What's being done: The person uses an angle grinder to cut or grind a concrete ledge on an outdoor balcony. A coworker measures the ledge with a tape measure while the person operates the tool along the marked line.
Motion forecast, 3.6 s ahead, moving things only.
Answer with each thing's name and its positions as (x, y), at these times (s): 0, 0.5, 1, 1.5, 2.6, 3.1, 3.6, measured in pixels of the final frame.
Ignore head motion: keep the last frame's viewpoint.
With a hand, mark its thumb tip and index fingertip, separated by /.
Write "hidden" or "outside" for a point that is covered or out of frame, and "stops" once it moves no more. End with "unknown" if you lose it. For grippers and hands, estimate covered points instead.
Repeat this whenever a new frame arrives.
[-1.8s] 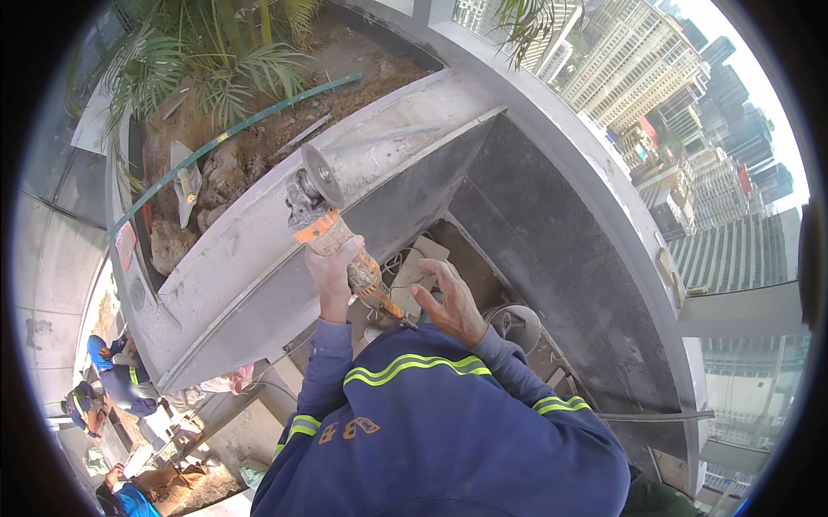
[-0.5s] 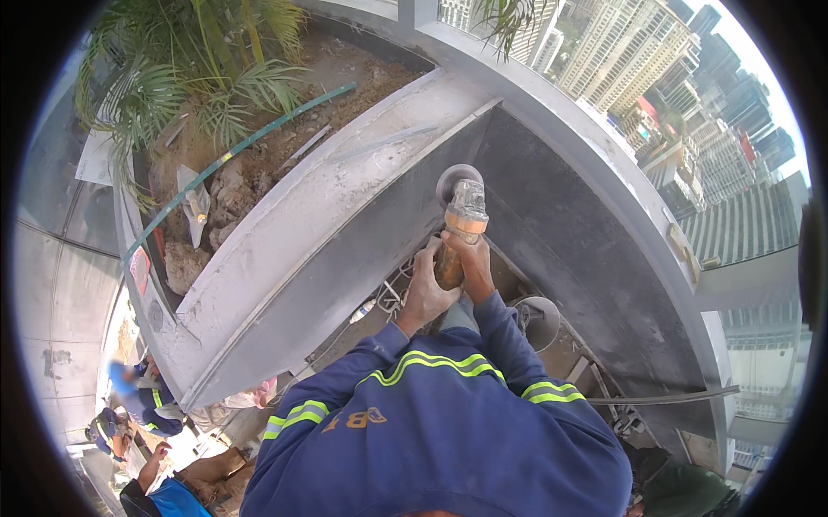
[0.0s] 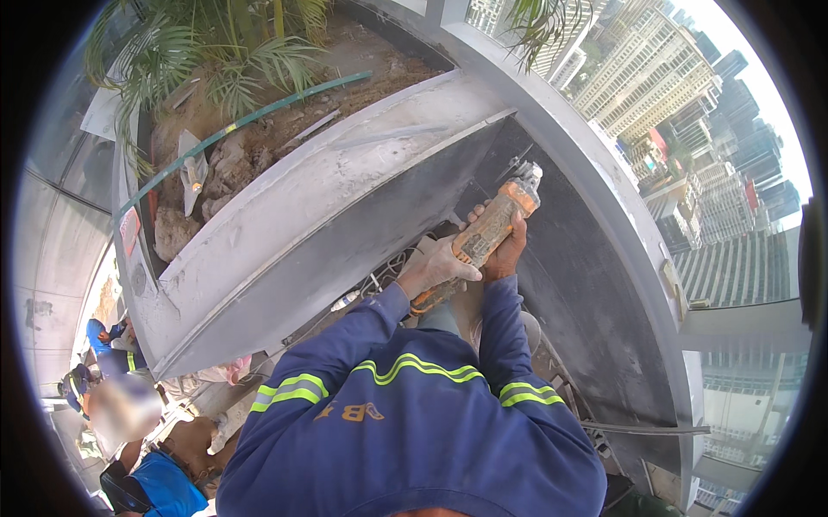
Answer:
orange angle grinder: (493, 225) (480, 247) (490, 237) (473, 212) (476, 198) (456, 181) (464, 194)
left hand: (475, 278)/(473, 257) (467, 296)/(446, 275) (480, 287)/(454, 272) (452, 250)/(451, 260) (459, 246)/(446, 235) (431, 226)/(424, 217) (430, 248)/(421, 241)
right hand: (515, 216)/(488, 203) (495, 234)/(480, 234) (501, 223)/(482, 224) (493, 197)/(474, 192) (486, 184)/(468, 179) (429, 189)/(431, 178) (465, 188)/(463, 180)

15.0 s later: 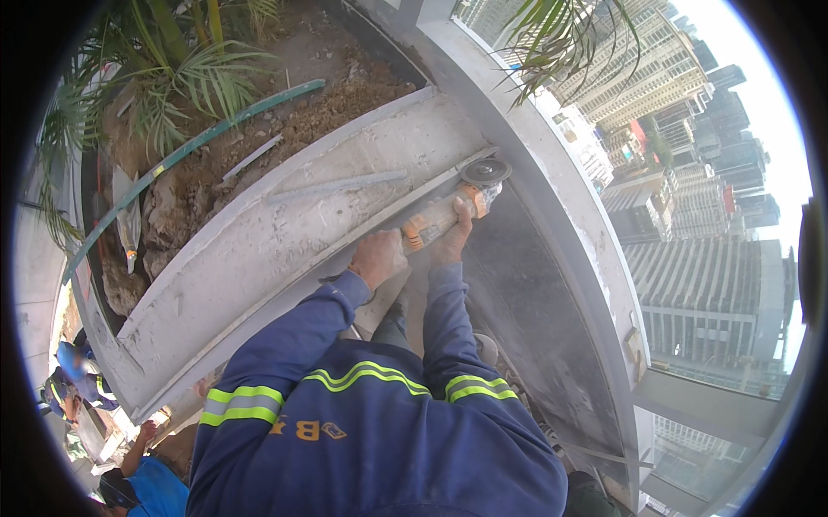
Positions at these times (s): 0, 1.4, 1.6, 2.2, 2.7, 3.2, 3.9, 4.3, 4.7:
right hand: (458, 201)/(450, 195) (464, 197)/(446, 190) stops

